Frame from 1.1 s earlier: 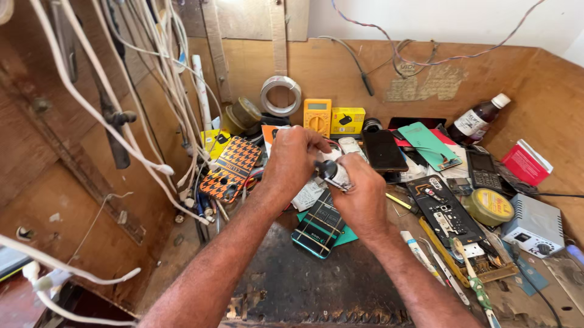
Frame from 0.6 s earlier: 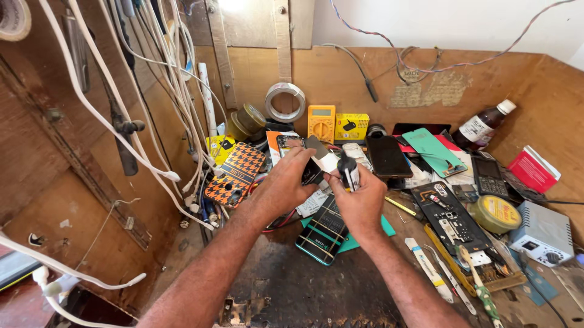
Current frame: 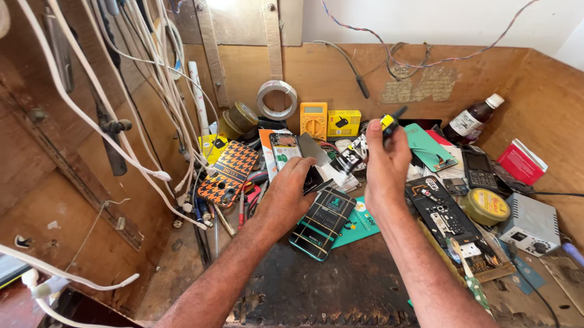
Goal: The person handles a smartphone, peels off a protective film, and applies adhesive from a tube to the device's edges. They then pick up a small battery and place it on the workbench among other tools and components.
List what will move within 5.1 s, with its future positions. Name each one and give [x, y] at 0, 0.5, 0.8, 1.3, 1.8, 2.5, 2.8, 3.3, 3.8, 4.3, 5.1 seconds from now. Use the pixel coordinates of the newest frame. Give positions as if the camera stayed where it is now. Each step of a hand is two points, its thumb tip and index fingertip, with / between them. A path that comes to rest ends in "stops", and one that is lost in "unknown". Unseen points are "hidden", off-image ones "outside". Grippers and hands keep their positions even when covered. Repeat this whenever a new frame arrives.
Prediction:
black and yellow adhesive tube: [367, 144] [359, 148] [349, 149] [351, 151] [348, 144] [330, 153] hidden hidden hidden hidden hidden
slim black adhesive carton: [312, 179] [307, 176] [299, 176] [300, 177] [296, 176] [297, 184] [292, 179] [286, 178] [281, 170] [284, 169] [316, 174]
left hand: [314, 195]/[313, 161] [311, 188]/[307, 157] [308, 190]/[305, 158] [310, 191]/[308, 156] [308, 192]/[305, 150] [303, 203]/[292, 176] [308, 191]/[296, 158] [299, 190]/[293, 156] [294, 187]/[278, 156] [293, 187]/[277, 147] [315, 193]/[308, 155]
right hand: [376, 120]/[374, 123] [359, 143]/[384, 127] [354, 137]/[372, 112] [355, 139]/[374, 122] [347, 142]/[362, 122] [325, 156]/[338, 134] [294, 168]/[305, 140] [283, 180]/[292, 163] [302, 153]/[303, 149] [289, 153]/[292, 148] [328, 169]/[329, 159]

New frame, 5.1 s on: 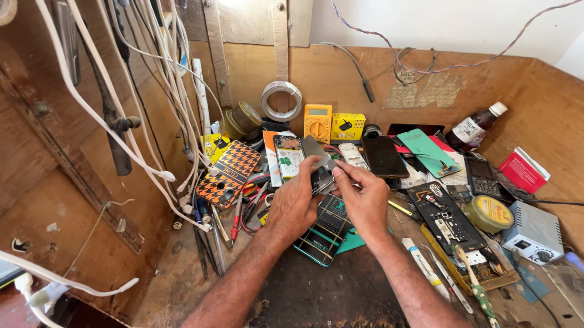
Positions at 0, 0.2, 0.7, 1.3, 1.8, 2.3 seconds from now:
slim black adhesive carton: [320, 177] [321, 176] [321, 170] [368, 141] [431, 138] [406, 151]
left hand: [320, 196]/[313, 157] [321, 196]/[315, 158] [314, 194]/[316, 154] [363, 136]/[324, 107] [356, 172]/[339, 148] [376, 184]/[352, 158]
right hand: [334, 171]/[334, 161] [335, 173]/[333, 163] [315, 185]/[313, 178] [360, 175]/[369, 166] [422, 158]/[447, 148] [433, 153]/[458, 146]

